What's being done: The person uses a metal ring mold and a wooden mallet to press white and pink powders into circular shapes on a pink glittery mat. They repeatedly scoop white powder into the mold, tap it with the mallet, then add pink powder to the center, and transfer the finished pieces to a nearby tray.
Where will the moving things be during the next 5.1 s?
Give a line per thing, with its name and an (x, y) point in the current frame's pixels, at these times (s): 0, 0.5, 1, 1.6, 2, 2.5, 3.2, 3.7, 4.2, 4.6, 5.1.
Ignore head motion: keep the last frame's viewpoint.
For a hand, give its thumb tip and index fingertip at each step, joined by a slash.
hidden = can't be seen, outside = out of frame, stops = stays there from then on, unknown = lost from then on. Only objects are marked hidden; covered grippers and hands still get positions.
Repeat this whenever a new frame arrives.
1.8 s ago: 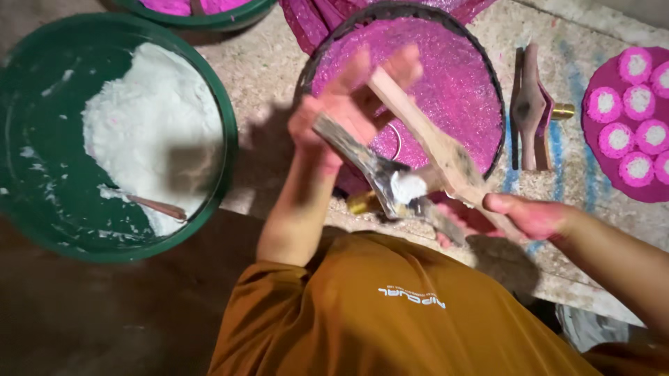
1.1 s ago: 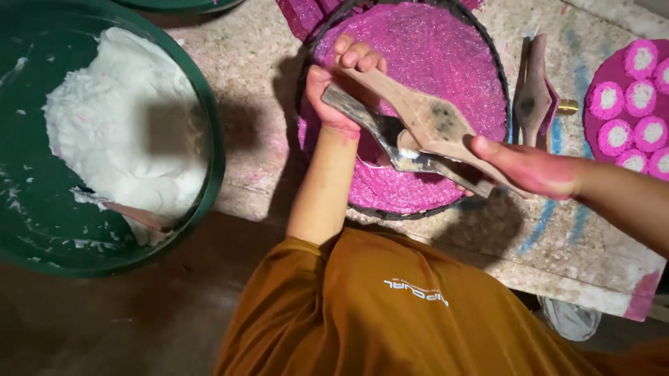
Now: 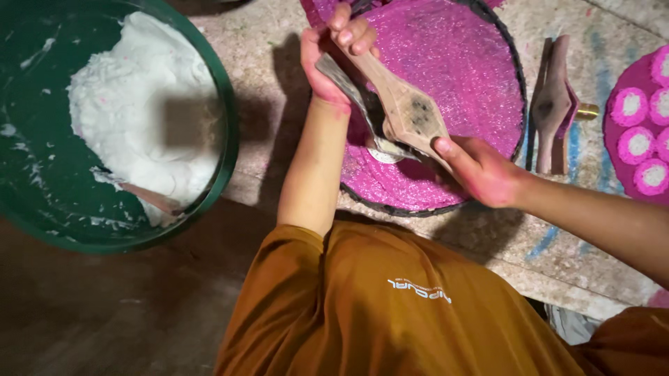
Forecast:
wooden press plunger with two handles: (414, 115) (565, 155) (639, 181) (608, 171) (568, 164) (434, 100) (407, 93) (396, 107) (540, 105) (592, 130) (588, 149)
wooden press base with brass tube: (380, 134) (503, 154) (577, 152) (545, 152) (511, 150) (407, 131) (388, 114) (372, 131) (494, 103) (551, 121) (551, 133)
thin ring mold: (387, 142) (388, 140) (383, 82) (382, 107) (386, 124) (379, 125) (368, 126) (371, 123) (374, 120) (392, 107) (384, 83)
round black tray with pink mat: (420, 107) (420, 107) (420, 107) (420, 107) (420, 107) (420, 107) (420, 107) (420, 107) (420, 107) (420, 107) (436, 118)
left hand: (323, 30)/(334, 31) (392, 165)/(397, 95) (380, 105)/(363, 38) (376, 133)/(374, 130) (384, 149)/(383, 127) (306, 25)/(341, 32) (305, 25)/(321, 39) (293, 32)/(313, 49) (374, 145)/(374, 76) (388, 139)/(391, 62) (337, 94)/(330, 60)
right hand: (441, 143)/(436, 173) (591, 205)/(504, 194) (641, 228)/(536, 201) (608, 222)/(509, 191) (580, 214)/(490, 187) (473, 118)/(451, 161) (435, 114)/(448, 134) (423, 127)/(425, 145) (550, 140)/(518, 152) (620, 180)/(540, 158) (611, 190)/(539, 174)

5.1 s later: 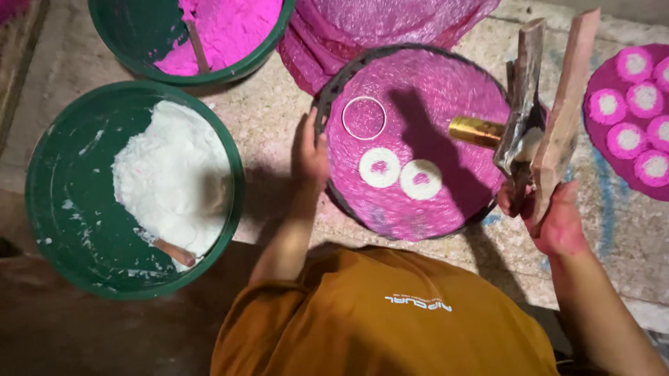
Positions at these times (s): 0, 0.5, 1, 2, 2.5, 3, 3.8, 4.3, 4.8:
wooden press plunger with two handles: (554, 146) (539, 146) (534, 146) (370, 142) (364, 130) (438, 117) (590, 147) (396, 339) outside
wooden press base with brass tube: (516, 138) (499, 141) (498, 144) (359, 165) (351, 147) (416, 134) (563, 145) (351, 305) outside
thin ring mold: (364, 118) (364, 140) (364, 142) (360, 149) (359, 152) (359, 152) (378, 93) (360, 97) (360, 97)
left hand: (324, 134)/(313, 107) (348, 178)/(359, 157) (356, 177)/(368, 159) (277, 104)/(300, 120) (264, 88)/(292, 105) (336, 101)/(350, 88) (388, 121)/(375, 51) (366, 282)/(392, 255) outside/(205, 336)
right hand: (582, 181)/(518, 177) (563, 187)/(501, 176) (565, 190)/(500, 177) (393, 150)/(410, 165) (386, 141)/(397, 142) (466, 129)/(477, 141) (573, 188)/(536, 192) (419, 331)/(428, 272) outside/(253, 374)

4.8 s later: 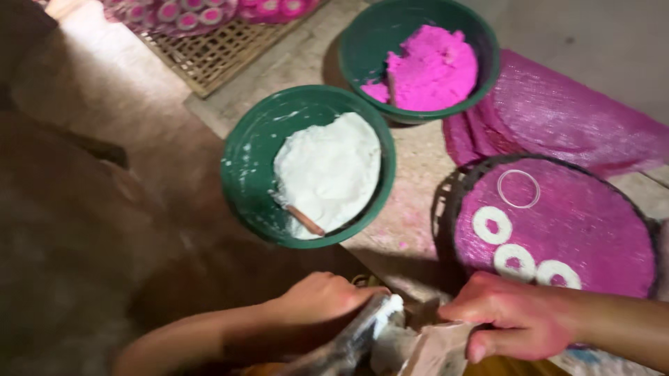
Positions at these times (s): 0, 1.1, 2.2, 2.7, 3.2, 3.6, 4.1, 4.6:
wooden press plunger with two handles: (431, 350) (210, 157) (323, 153) (330, 148) (327, 144) (304, 139) (279, 105) (284, 108)
wooden press base with brass tube: (366, 329) (223, 206) (294, 207) (290, 202) (283, 203) (281, 187) (271, 165) (288, 157)
wooden-handled spatula with white paste: (304, 219) (278, 189) (376, 181) (374, 191) (367, 189) (365, 192) (342, 204) (334, 196)
left hand: (365, 327)/(388, 298) (244, 196)/(218, 184) (314, 195)/(300, 153) (324, 186)/(322, 166) (320, 186)/(308, 147) (295, 168)/(289, 141) (295, 145)/(276, 117) (295, 149)/(254, 113)
right hand: (466, 356)/(468, 343) (267, 185)/(282, 190) (391, 181)/(374, 175) (415, 212)/(393, 188) (410, 206)/(399, 187) (381, 197)/(384, 191) (348, 203)/(334, 181) (347, 207)/(335, 192)

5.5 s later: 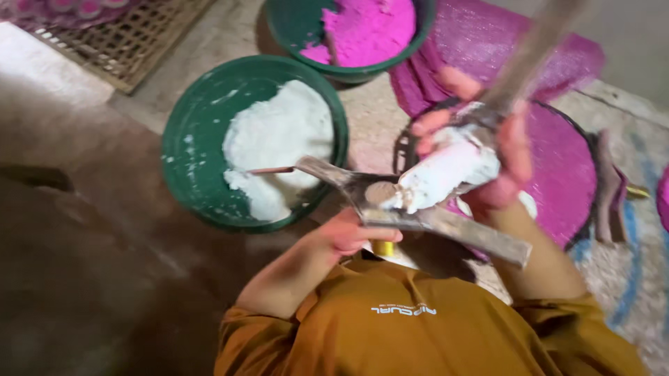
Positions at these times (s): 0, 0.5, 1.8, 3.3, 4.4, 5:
wooden press plunger with two handles: (476, 131) (527, 275) (654, 214) (503, 147) (533, 141) (650, 175)
wooden press base with brass tube: (376, 198) (458, 251) (605, 183) (480, 165) (505, 157) (605, 158)
thin ring mold: (472, 132) (472, 132) (469, 159) (479, 161) (479, 161) (479, 169)
left hand: (393, 235)/(409, 203) (474, 289)/(496, 260) (453, 190)/(457, 160) (420, 93)/(434, 99) (455, 92)/(476, 90) (473, 196)/(485, 137)
right hand: (524, 124)/(461, 83) (530, 285)/(549, 275) (594, 255)/(572, 223) (535, 162)/(533, 202) (562, 158)/(565, 192) outside/(609, 184)

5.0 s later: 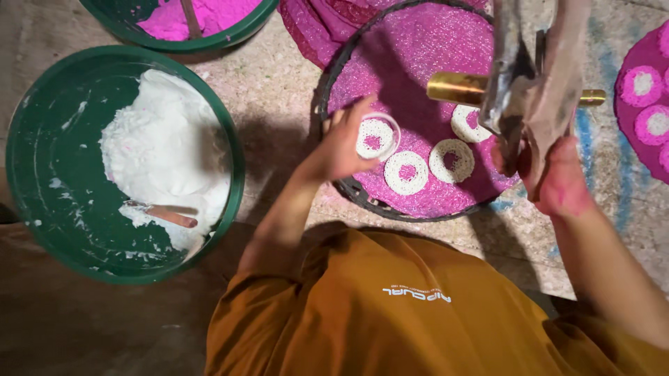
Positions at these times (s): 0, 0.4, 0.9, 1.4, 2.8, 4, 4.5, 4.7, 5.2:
wooden press plunger with two handles: (552, 110) (573, 130) (563, 128) (429, 126) (398, 96) (507, 146) (369, 362) outside (180, 280)
wooden press base with brass tube: (504, 96) (531, 115) (525, 111) (404, 149) (385, 117) (472, 142) (339, 315) (283, 361) (54, 362)
thin ring mold: (377, 136) (370, 94) (375, 118) hidden (353, 102) stops
left hand: (379, 166)/(373, 95) (333, 100)/(337, 60) (369, 144)/(370, 143) (325, 58)/(368, 44) (305, 49)/(325, 68) (420, 153)/(435, 70) (347, 303)/(347, 289) (285, 355)/(293, 331) outside/(132, 310)
right hand: (579, 144)/(514, 123) (596, 167)/(530, 147) (592, 161)/(531, 151) (458, 144)/(442, 177) (425, 108)/(448, 129) (505, 193)/(501, 186) (409, 363)/(412, 296) outside/(378, 342) (167, 203)/(143, 204)

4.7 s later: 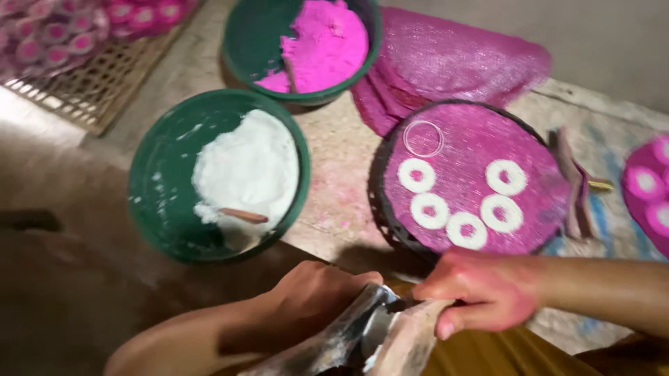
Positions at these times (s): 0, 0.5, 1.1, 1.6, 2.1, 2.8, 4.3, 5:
wooden press plunger with two handles: (406, 339) (299, 235) (131, 185) (115, 184) (243, 147) (263, 149) (190, 143) (118, 165)
wooden press base with brass tube: (361, 324) (186, 280) (161, 237) (146, 233) (228, 211) (241, 203) (165, 205) (133, 228)
wooden-handled spatula with white paste: (241, 215) (241, 215) (215, 204) (251, 214) (265, 181) (319, 184) (290, 152) (225, 198)
left hand: (366, 316)/(371, 303) (208, 299)/(245, 258) (182, 223)/(175, 222) (168, 215)/(137, 210) (251, 202)/(227, 172) (267, 212)/(258, 181) (197, 215)/(196, 202) (165, 243)/(158, 214)
right hand: (443, 337)/(449, 317) (312, 173)/(305, 166) (221, 208)/(219, 201) (262, 222)/(247, 226) (276, 183)/(277, 178) (274, 205)/(269, 198) (289, 164)/(273, 156) (233, 199)/(213, 173)

